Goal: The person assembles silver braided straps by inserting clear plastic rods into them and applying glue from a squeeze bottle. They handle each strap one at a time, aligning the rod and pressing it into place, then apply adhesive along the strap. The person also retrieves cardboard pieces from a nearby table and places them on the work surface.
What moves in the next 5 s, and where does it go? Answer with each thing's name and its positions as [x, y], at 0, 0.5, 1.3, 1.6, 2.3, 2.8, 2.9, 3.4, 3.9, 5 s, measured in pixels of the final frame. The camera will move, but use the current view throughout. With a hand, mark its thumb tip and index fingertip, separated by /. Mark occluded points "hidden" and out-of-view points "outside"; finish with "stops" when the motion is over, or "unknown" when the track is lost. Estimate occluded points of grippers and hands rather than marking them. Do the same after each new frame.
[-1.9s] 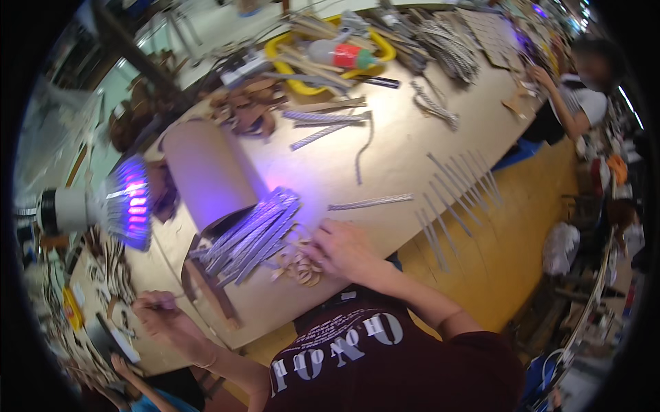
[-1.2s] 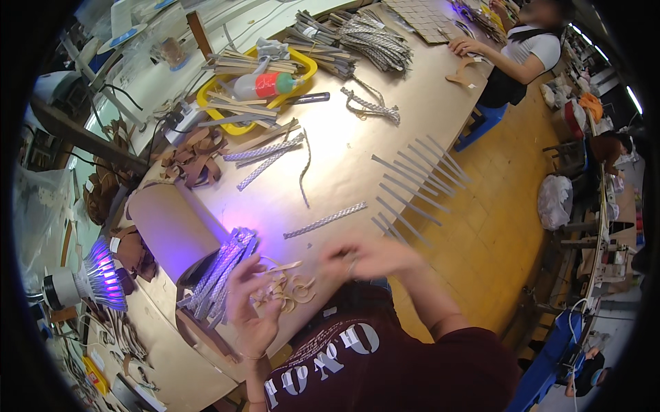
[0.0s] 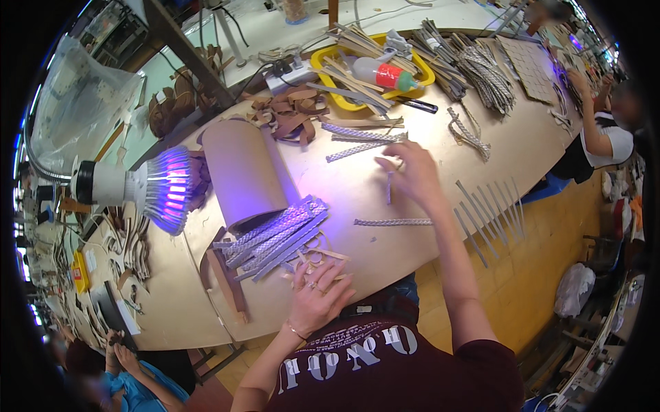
gray strip with tan backing: [338, 92] [334, 91] [354, 137] [329, 232] [354, 236] [352, 240] [353, 239] [354, 237] [355, 235] hidden
bunch of curled tan paper scraps: [313, 260] [320, 265] [321, 273] [321, 273] [321, 273] [321, 273] [321, 273] [321, 273] [321, 273] [330, 263]
left hand: [348, 292]/[347, 279] [322, 275]/[324, 265] [329, 261]/[321, 242] [308, 236]/[303, 220] [341, 234]/[351, 213] [340, 236]/[350, 217] [338, 237]/[350, 218] [340, 236]/[350, 214] [325, 234]/[319, 213] [340, 266]/[331, 272]
right hand: [382, 162]/[389, 153] [347, 102]/[352, 93] [345, 140]/[341, 134] [335, 231]/[338, 219] [357, 252]/[354, 246] [356, 247]/[352, 244] [356, 246]/[352, 244] [358, 245]/[354, 242] [346, 231]/[354, 217] [351, 216]/[341, 178]

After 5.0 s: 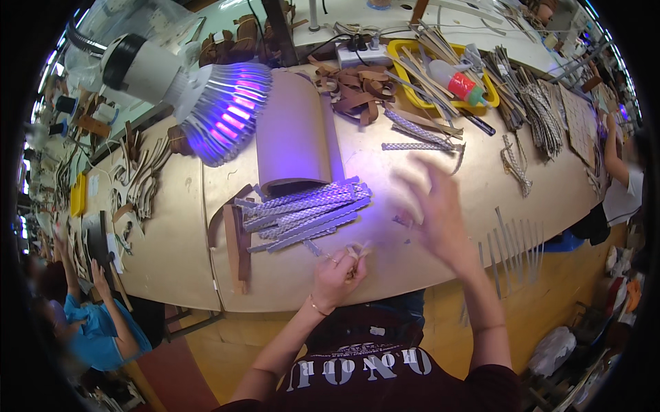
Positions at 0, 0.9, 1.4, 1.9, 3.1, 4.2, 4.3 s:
silver braided strap: [462, 231] [462, 231] [462, 231] [462, 231] [462, 231] [378, 212] [377, 212]
thin gray strip: hidden [468, 288] [468, 288] [468, 288] [470, 280] [386, 230] [385, 231]
bunch of curled tan paper scraps: [355, 253] [536, 323] hidden hidden hidden hidden hidden
left hand: [362, 260]/[351, 263] [500, 351]/[499, 318] [406, 282]/[411, 249] [416, 282]/[414, 246] [404, 274]/[404, 234] [384, 264]/[372, 230] [384, 264]/[371, 230]
right hand: [395, 210]/[400, 167] [531, 323]/[527, 318] [476, 269]/[471, 269] [486, 276]/[481, 278] [468, 279]/[468, 284] [395, 236]/[401, 238] [395, 235]/[400, 237]

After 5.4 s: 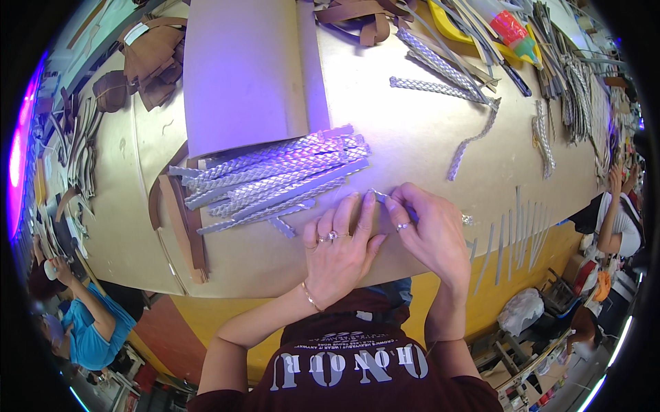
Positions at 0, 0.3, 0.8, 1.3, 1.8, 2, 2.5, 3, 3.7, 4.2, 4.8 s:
silver braided strap: [384, 196] [384, 199] [378, 198] [385, 200] [383, 198] [382, 199] [379, 198] [376, 196] [396, 206] [394, 207] [389, 203]
thin gray strip: [382, 199] [381, 200] [380, 201] [384, 201] [380, 200] [380, 200] [378, 200] [402, 210] [400, 208] [399, 208] [389, 205]
left hand: [376, 238]/[367, 197] [371, 236]/[367, 198] [372, 238]/[368, 199] [376, 244]/[372, 206] [378, 246]/[370, 206] [378, 245]/[368, 199] [376, 236]/[367, 195] [378, 239]/[372, 199] [375, 235]/[372, 199] [373, 233]/[373, 199] [367, 230]/[388, 203]
right hand: [392, 202]/[399, 203] [393, 206]/[400, 207] [392, 203]/[400, 207] [398, 206]/[401, 210] [394, 206]/[400, 206] [394, 205]/[399, 210] [392, 204]/[397, 209] [390, 203]/[396, 204] [416, 210]/[426, 214] stops

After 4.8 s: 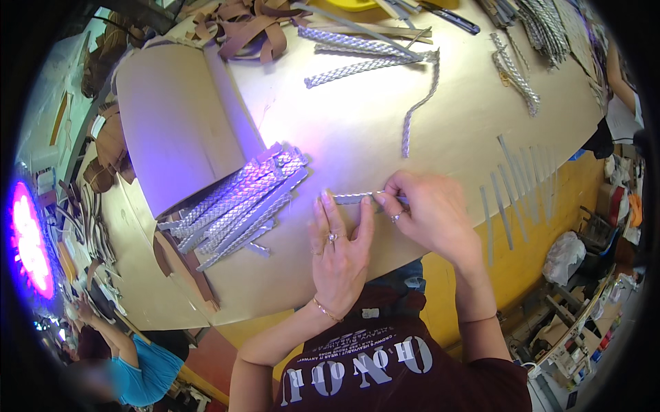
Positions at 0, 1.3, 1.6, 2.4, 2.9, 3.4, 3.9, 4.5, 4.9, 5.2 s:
silver braided strap: [373, 195] [382, 193] [383, 192] [360, 219] [363, 215] [359, 217] [365, 216] [358, 218] stops
thin gray strip: [359, 200] [381, 195] [382, 194] [360, 222] [363, 218] [360, 220] [366, 220] [359, 222] stops
left hand: [347, 231]/[359, 198] [351, 231]/[357, 194] [352, 230]/[357, 194] [346, 254]/[343, 220] [380, 258]/[372, 223] [382, 256]/[371, 224] [378, 255]/[354, 224] [377, 252]/[350, 224] [377, 253]/[349, 223] [379, 252]/[359, 221]
right hand: [385, 197]/[400, 197] [421, 187]/[429, 193] [421, 187]/[429, 192] [394, 214]/[405, 218] [389, 218]/[402, 220] [379, 223]/[385, 229] [398, 217]/[408, 221] [391, 221]/[402, 225] stops

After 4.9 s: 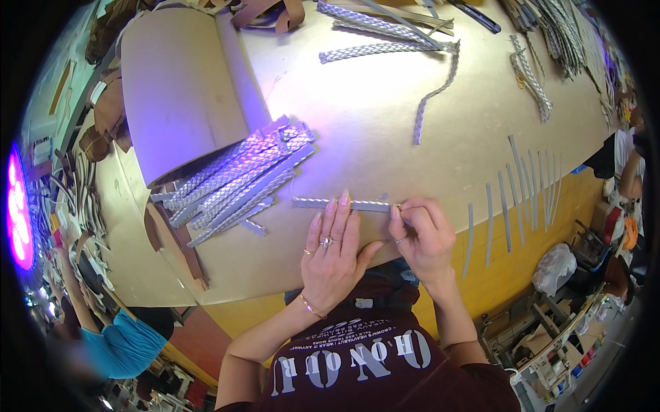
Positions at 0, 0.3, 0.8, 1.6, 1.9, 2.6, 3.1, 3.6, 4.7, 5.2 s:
silver braided strap: [361, 203] [360, 202] [359, 202] [356, 202] [356, 200] [353, 197] [339, 213] [229, 226] hidden hidden
silver braided strap: [371, 49] [371, 49] [371, 49] [371, 49] [371, 49] [371, 49] [371, 49] [357, 57] [384, 179] [380, 177]
thin gray strip: [361, 207] [360, 206] [358, 205] [356, 205] [355, 204] [353, 200] [339, 216] [230, 229] hidden hidden
left hand: [376, 241]/[350, 208] [378, 241]/[360, 206] [381, 239]/[373, 205] [377, 238]/[383, 205] [375, 236]/[383, 205] [344, 230]/[318, 193] [322, 221]/[317, 215] [263, 228]/[248, 214] [367, 239]/[356, 202] [366, 233]/[360, 192]
right hand: [392, 211]/[403, 217] [391, 208]/[403, 215] [417, 209]/[428, 212] [413, 207]/[425, 208] [436, 218]/[447, 208] [412, 219]/[418, 201] [412, 143]/[415, 121] [357, 60]/[361, 52] [484, 221]/[488, 225] [458, 245]/[459, 248]

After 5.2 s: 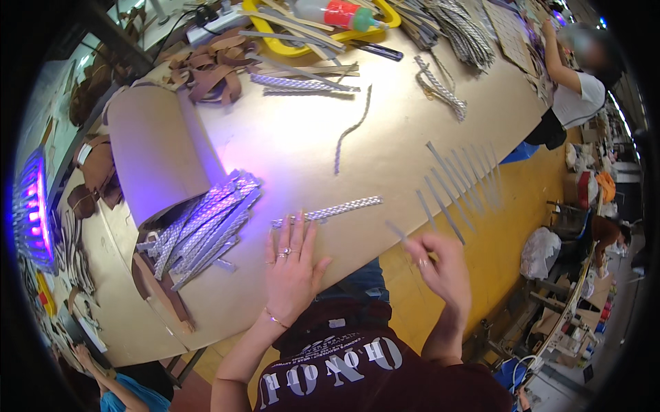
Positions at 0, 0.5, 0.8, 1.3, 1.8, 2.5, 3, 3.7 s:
thin gray strip: [406, 240] [321, 258] [301, 256] [297, 229] [290, 222] [309, 220] [313, 221] [326, 218]
left hand: [323, 259]/[309, 224] [309, 274]/[313, 268] [298, 269]/[302, 262] [291, 251]/[278, 234] [295, 250]/[280, 229] [295, 248]/[282, 225] [293, 249]/[278, 226] [340, 255]/[310, 215]
right hand: [403, 247]/[408, 251] [328, 270]/[335, 249] [309, 264]/[314, 230] [308, 228]/[317, 225] [300, 219]/[307, 217] [316, 217]/[329, 215] [325, 216]/[337, 218] [338, 214]/[352, 214]

